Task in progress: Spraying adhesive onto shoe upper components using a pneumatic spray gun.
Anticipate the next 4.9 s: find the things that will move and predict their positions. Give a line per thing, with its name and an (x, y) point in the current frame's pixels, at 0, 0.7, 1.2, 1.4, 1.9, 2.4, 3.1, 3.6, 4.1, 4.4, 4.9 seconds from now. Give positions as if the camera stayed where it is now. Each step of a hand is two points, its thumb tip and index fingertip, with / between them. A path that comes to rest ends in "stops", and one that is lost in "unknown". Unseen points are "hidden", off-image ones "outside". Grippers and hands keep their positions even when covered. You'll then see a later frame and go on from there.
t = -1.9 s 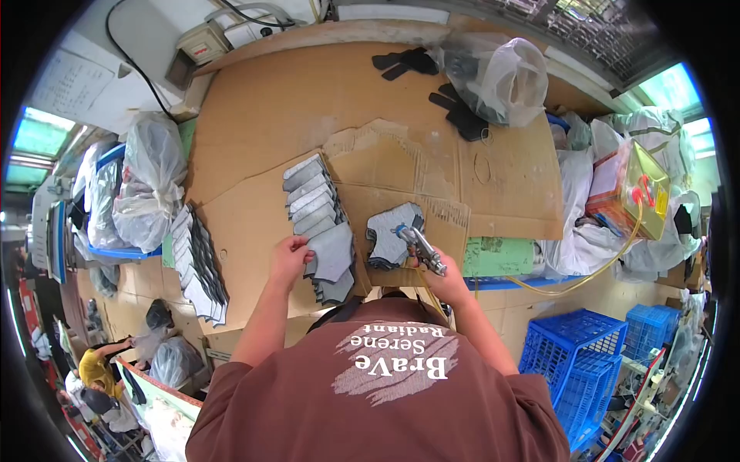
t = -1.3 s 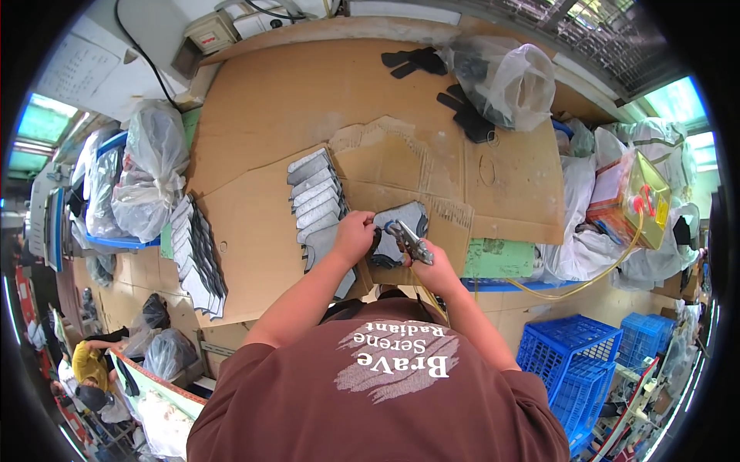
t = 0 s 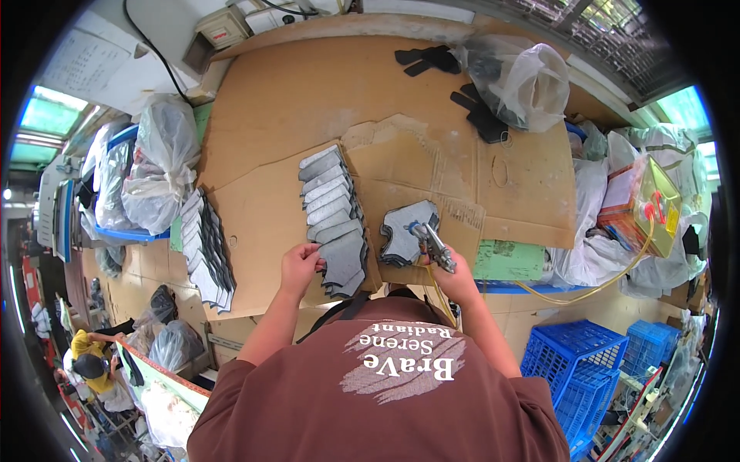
metal spray gun: (435, 246) (424, 246) (452, 238) (451, 240) (432, 248) (428, 248) (444, 238) (447, 243) (430, 248) (427, 246) (451, 240)
gray fabric shoe piece: (342, 259) (328, 250) (328, 250) (328, 250) hidden hidden hidden hidden hidden hidden hidden
gray fabric shoe piece: (405, 230) (405, 230) (408, 229) (405, 229) (341, 266) stops
gray fabric shoe piece: hidden hidden hidden hidden (405, 229) (405, 229) (408, 230) (359, 193) (324, 175) stops
left hand: (317, 254)/(318, 249) (384, 224)/(384, 213) (384, 223)/(384, 215) (377, 224)/(376, 219) (314, 259)/(316, 254) (378, 228)/(378, 218) (387, 227)/(388, 216) (332, 190)/(330, 181) (373, 218)/(373, 208) (385, 228)/(382, 221) (385, 224)/(382, 218)
right hand: (433, 266)/(426, 253) (424, 266)/(422, 261) (448, 258)/(443, 248) (449, 265)/(441, 249) (436, 273)/(425, 256) (430, 268)/(424, 261) (442, 261)/(438, 253) (445, 266)/(439, 253) (432, 270)/(427, 262) (428, 268)/(425, 262) (448, 262)/(442, 252)

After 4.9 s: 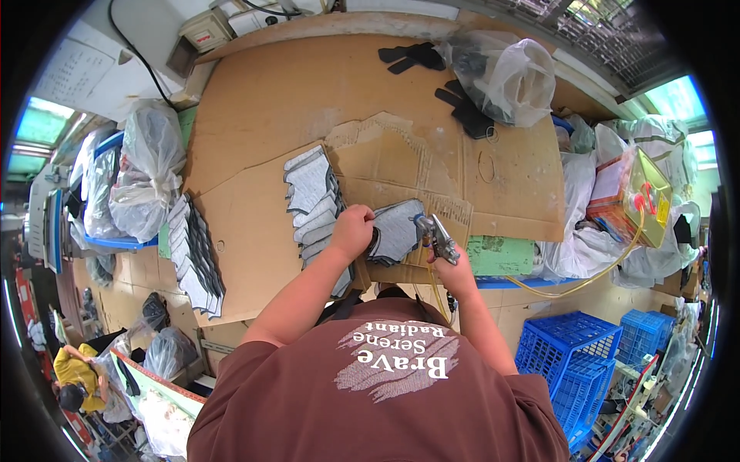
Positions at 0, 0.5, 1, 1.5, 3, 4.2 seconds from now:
metal spray gun: (439, 238) (430, 243) (414, 246) (433, 237) (428, 244) (416, 249)
gray fabric shoe piece: (394, 230) (323, 200) (313, 196) (313, 196) (313, 196) hidden
gray fabric shoe piece: hidden (395, 229) (395, 229) (395, 229) (292, 195) (292, 195)
gray fabric shoe piece: hidden hidden hidden hidden (396, 230) (304, 213)
left hand: (372, 224)/(370, 218) (297, 196)/(299, 191) (374, 229)/(373, 213) (375, 225)/(374, 216) (373, 230)/(374, 217) (277, 211)/(277, 206)
right hand: (437, 260)/(431, 250) (431, 266)/(423, 253) (415, 267)/(409, 258) (432, 259)/(427, 252) (428, 264)/(423, 257) (419, 271)/(415, 262)

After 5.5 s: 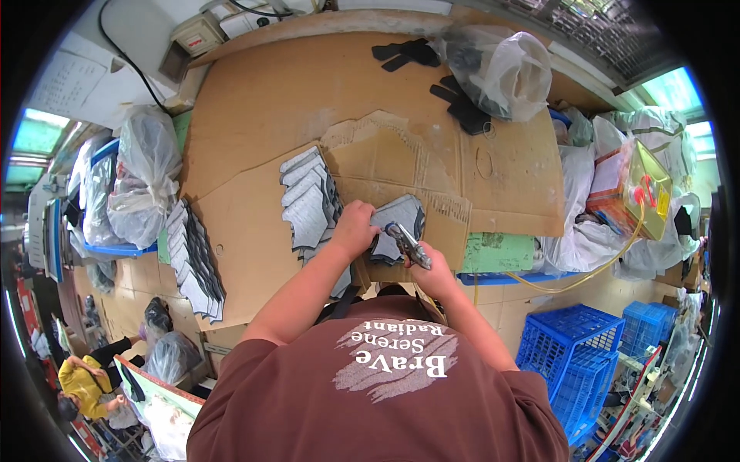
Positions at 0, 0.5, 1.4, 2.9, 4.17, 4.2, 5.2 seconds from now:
metal spray gun: (408, 245) (409, 244) (420, 245) (431, 237) (438, 232) (439, 232) (411, 247)
gray fabric shoe piece: (395, 225) (395, 225) (323, 226) (307, 227) hidden hidden hidden
gray fabric shoe piece: hidden hidden (392, 226) (387, 227) (310, 234) (310, 234) hidden
gray fabric shoe piece: hidden hidden hidden hidden (397, 228) (396, 228) (314, 243)
left hand: (375, 231)/(372, 216) (373, 228)/(372, 216) (297, 224)/(298, 218) (358, 222)/(358, 212) (375, 226)/(377, 215) (375, 225)/(377, 215) (370, 233)/(370, 221)
right hand: (410, 265)/(410, 261) (411, 264)/(410, 260) (424, 268)/(418, 257) (431, 260)/(425, 251) (434, 254)/(430, 246) (436, 254)/(431, 246) (414, 266)/(411, 261)

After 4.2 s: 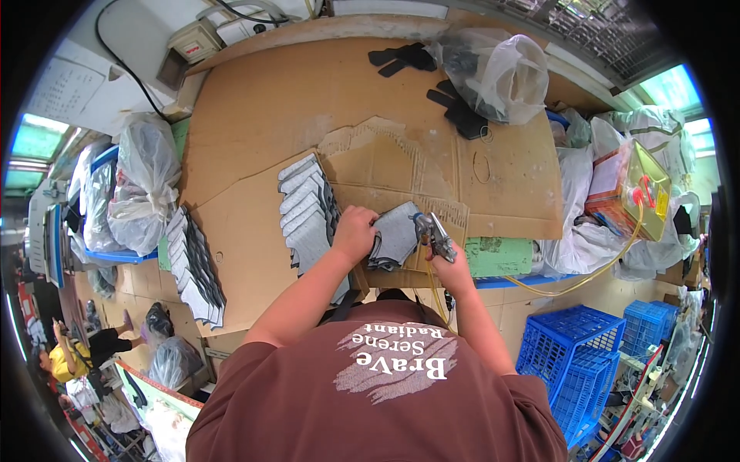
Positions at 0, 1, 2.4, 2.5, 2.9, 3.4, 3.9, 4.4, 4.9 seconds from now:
metal spray gun: (437, 237) (409, 252) (414, 243) (412, 242) (416, 241) (436, 242) (412, 247) (408, 244) (436, 240)
gray fabric shoe piece: (394, 233) (313, 249) hidden hidden hidden hidden hidden hidden hidden
gray fabric shoe piece: hidden hidden (391, 234) (391, 234) (391, 234) (393, 234) (319, 267) (309, 268) (309, 268)
left hand: (374, 231)/(375, 220) (368, 238)/(368, 227) (362, 232)/(363, 220) (371, 230)/(374, 216) (372, 228)/(375, 219) (371, 226)/(373, 219) (301, 251)/(303, 245) (370, 232)/(373, 220) (372, 231)/(372, 219)
right hand: (434, 259)/(429, 250) (412, 271)/(409, 266) (417, 264)/(410, 256) (416, 263)/(411, 257) (415, 262)/(412, 257) (434, 263)/(429, 253) (417, 269)/(411, 261) (412, 266)/(406, 258) (433, 261)/(429, 252)

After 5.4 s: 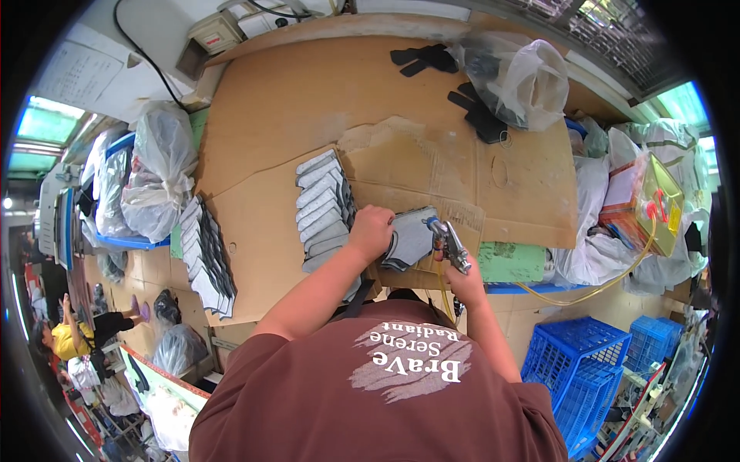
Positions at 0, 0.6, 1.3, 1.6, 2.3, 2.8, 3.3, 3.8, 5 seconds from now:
metal spray gun: (451, 246) (439, 248) (423, 250) (425, 250) (442, 248) (425, 247) (432, 244) (448, 244) (424, 249)
gray fabric shoe piece: (410, 236) (325, 198) (321, 193) (321, 193) (321, 193) hidden hidden hidden hidden
gray fabric shoe piece: hidden (406, 234) (406, 234) (406, 234) (372, 219) (318, 208) (318, 208) (318, 208) hidden
gray fabric shoe piece: hidden hidden hidden hidden (408, 233) (408, 233) (408, 233) (403, 233) (317, 221)
left hand: (391, 228)/(390, 222) (299, 193)/(301, 187) (386, 232)/(388, 222) (385, 231)/(387, 222) (344, 209)/(345, 203) (386, 229)/(387, 215) (388, 230)/(391, 220) (382, 222)/(384, 213) (392, 229)/(397, 217)
right hand: (446, 266)/(441, 255) (437, 267)/(432, 258) (425, 270)/(423, 266) (427, 270)/(419, 261) (441, 271)/(435, 258) (425, 267)/(422, 263) (429, 264)/(427, 259) (445, 267)/(442, 256) (427, 270)/(420, 259)

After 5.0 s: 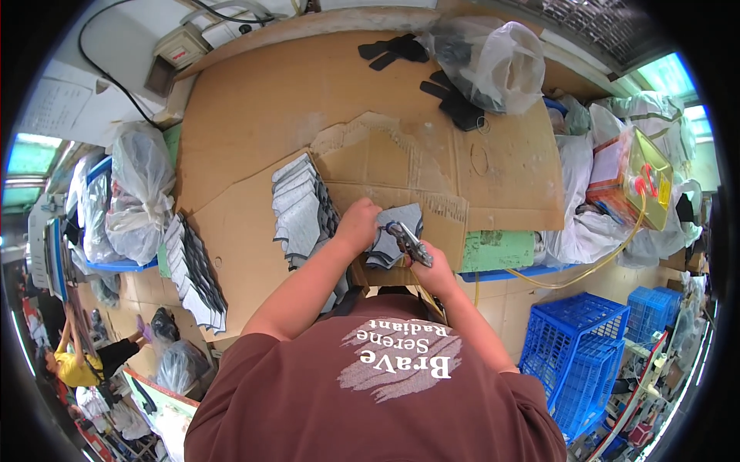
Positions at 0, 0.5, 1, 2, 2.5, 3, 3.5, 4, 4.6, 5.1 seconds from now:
metal spray gun: (409, 244) (436, 237) (419, 245) (423, 243) (435, 244) (407, 250) (401, 252) (421, 244) (420, 248) (408, 247)
gray fabric shoe piece: (393, 230) (395, 230) (321, 225) (299, 229) (299, 229) hidden hidden hidden hidden hidden
gray fabric shoe piece: hidden hidden (391, 234) (393, 234) (390, 232) (300, 235) (300, 235) (300, 235) hidden hidden
gray fabric shoe piece: hidden hidden hidden hidden hidden (388, 233) (388, 233) (389, 234) (329, 240) (300, 239)
left hand: (375, 225)/(379, 213) (375, 224)/(379, 213) (295, 218)/(295, 210) (372, 227)/(379, 218) (367, 218)/(368, 213) (332, 239)/(332, 226) (365, 240)/(363, 229) (366, 237)/(365, 227) (300, 232)/(302, 227) (363, 229)/(360, 216)
right hand: (414, 264)/(406, 253) (433, 260)/(430, 252) (423, 267)/(416, 256) (423, 264)/(419, 256) (435, 266)/(429, 254) (411, 269)/(406, 262) (404, 270)/(402, 264) (422, 265)/(416, 256) (423, 271)/(414, 258) (411, 266)/(409, 262)

